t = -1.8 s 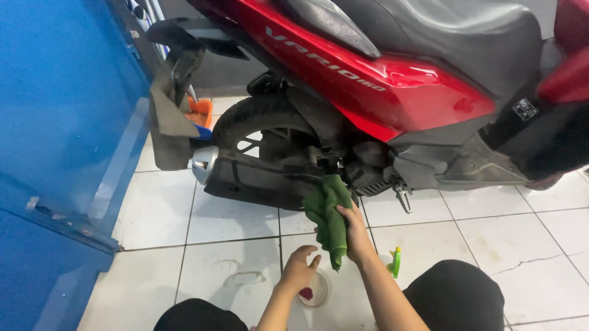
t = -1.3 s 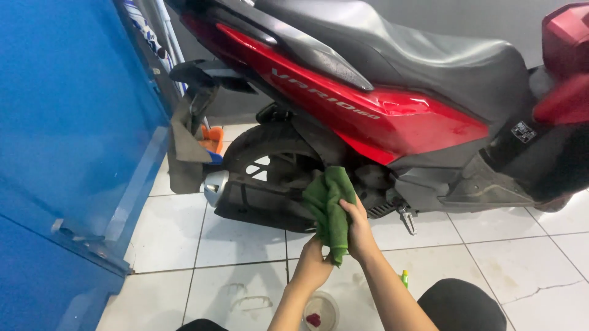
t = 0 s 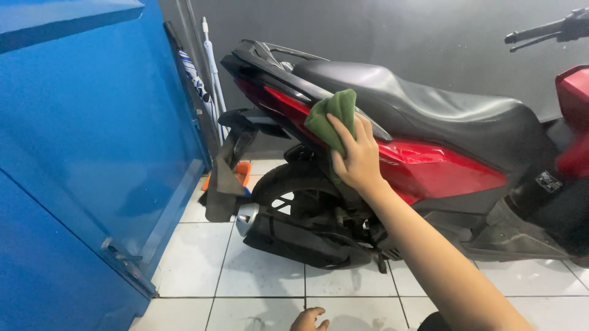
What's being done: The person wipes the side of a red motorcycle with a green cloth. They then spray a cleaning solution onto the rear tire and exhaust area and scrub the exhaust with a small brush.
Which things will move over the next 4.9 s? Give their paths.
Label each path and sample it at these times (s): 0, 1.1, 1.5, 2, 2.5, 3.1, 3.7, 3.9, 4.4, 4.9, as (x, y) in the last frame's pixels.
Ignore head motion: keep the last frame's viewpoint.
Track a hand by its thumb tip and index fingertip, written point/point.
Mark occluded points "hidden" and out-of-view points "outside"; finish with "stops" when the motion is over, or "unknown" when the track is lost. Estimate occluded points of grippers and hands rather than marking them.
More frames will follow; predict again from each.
green cloth: (331, 120) (283, 99) (322, 122) (300, 109) (322, 121) (331, 130) (307, 118) (347, 139) (342, 135) (345, 132)
left hand: (329, 319)/(325, 311) (325, 323)/(321, 317) (323, 327)/(318, 319) outside/(317, 328) outside/(311, 327) outside/(317, 324) outside/(310, 326) outside/(311, 328) outside/(316, 325) outside/(315, 324)
right hand: (338, 149)/(330, 117) (256, 129)/(262, 101) (315, 135)/(309, 135) (289, 126)/(278, 118) (313, 132)/(300, 127) (321, 136)/(306, 126) (298, 126)/(288, 120) (337, 150)/(328, 140) (332, 144)/(317, 129) (336, 143)/(326, 133)

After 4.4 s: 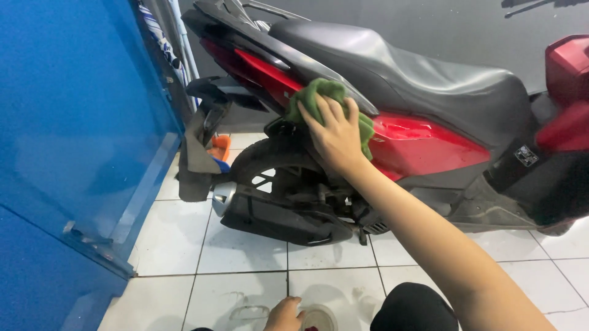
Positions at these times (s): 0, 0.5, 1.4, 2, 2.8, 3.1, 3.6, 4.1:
green cloth: (327, 109) (330, 106) (416, 132) (422, 135) (425, 135) (390, 132) (390, 132) (427, 136)
left hand: (305, 311)/(299, 300) (304, 311)/(298, 298) (302, 317)/(295, 306) (299, 321)/(293, 309) (302, 316)/(296, 304) (299, 320)/(292, 306) (304, 318)/(300, 305) (304, 317)/(299, 305)
right hand: (316, 119)/(299, 102) (320, 119)/(308, 107) (403, 138)/(411, 122) (416, 138)/(417, 127) (420, 134)/(422, 127) (378, 140)/(383, 130) (372, 135)/(383, 127) (421, 136)/(425, 124)

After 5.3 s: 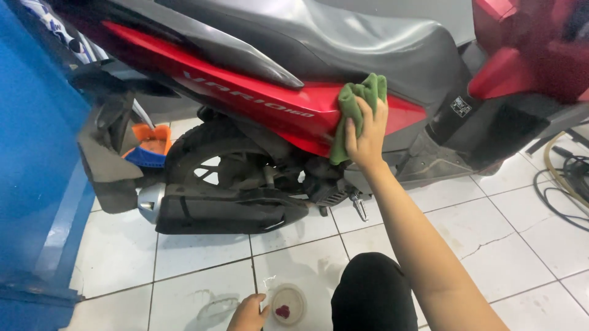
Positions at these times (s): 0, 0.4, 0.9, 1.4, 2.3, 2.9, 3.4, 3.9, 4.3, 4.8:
green cloth: (359, 110) (386, 114) (400, 118) (386, 112) (404, 123) (391, 122) (385, 124) (400, 129) (350, 136) (303, 152)
right hand: (350, 118)/(354, 98) (382, 110)/(390, 96) (398, 115)/(405, 99) (382, 115)/(386, 95) (403, 118)/(410, 105) (380, 126)/(397, 107) (375, 128)/(389, 109) (399, 124)/(415, 112) (334, 150)/(340, 129) (305, 166)/(286, 159)

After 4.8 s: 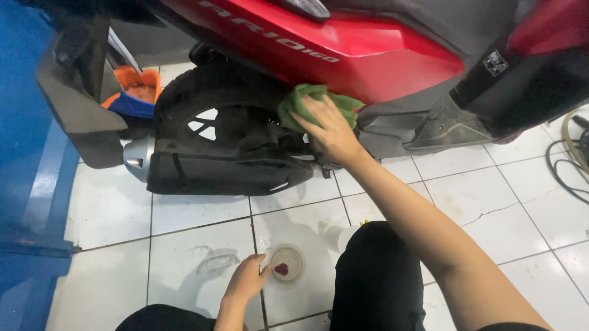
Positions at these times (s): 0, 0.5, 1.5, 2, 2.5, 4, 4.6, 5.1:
green cloth: (315, 107) (345, 118) (296, 95) (275, 74) (324, 95) (287, 52) (241, 31) outside
right hand: (315, 123)/(293, 115) (346, 131)/(329, 124) (299, 115)/(268, 104) (272, 101)/(248, 86) (324, 115)/(296, 105) (271, 75)/(260, 74) (241, 54)/(208, 52) (153, 13)/(130, 10)

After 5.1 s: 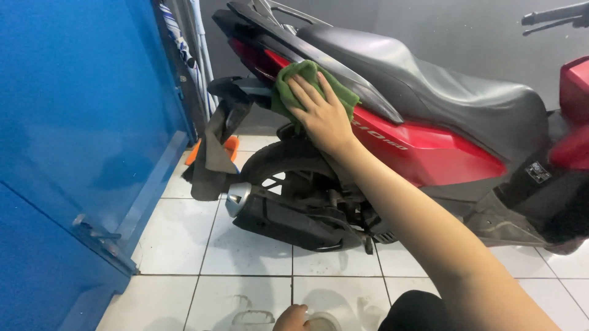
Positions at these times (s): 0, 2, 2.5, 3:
green cloth: (308, 90) (294, 71) (305, 81) (303, 84)
right hand: (301, 108)/(289, 105) (287, 95)/(277, 84) (296, 104)/(289, 93) (295, 99)/(281, 85)

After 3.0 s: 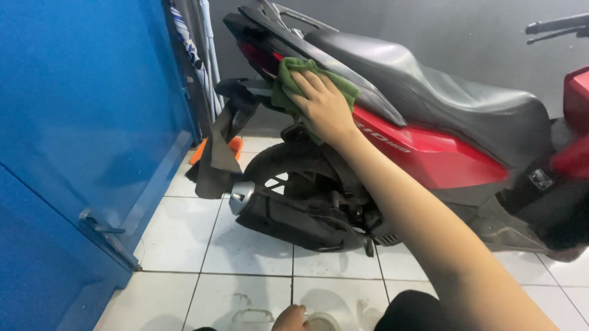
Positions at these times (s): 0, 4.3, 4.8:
green cloth: (309, 88) (461, 156) (440, 154)
right hand: (301, 102)/(288, 89) (442, 160)/(455, 140) (413, 166)/(427, 142)

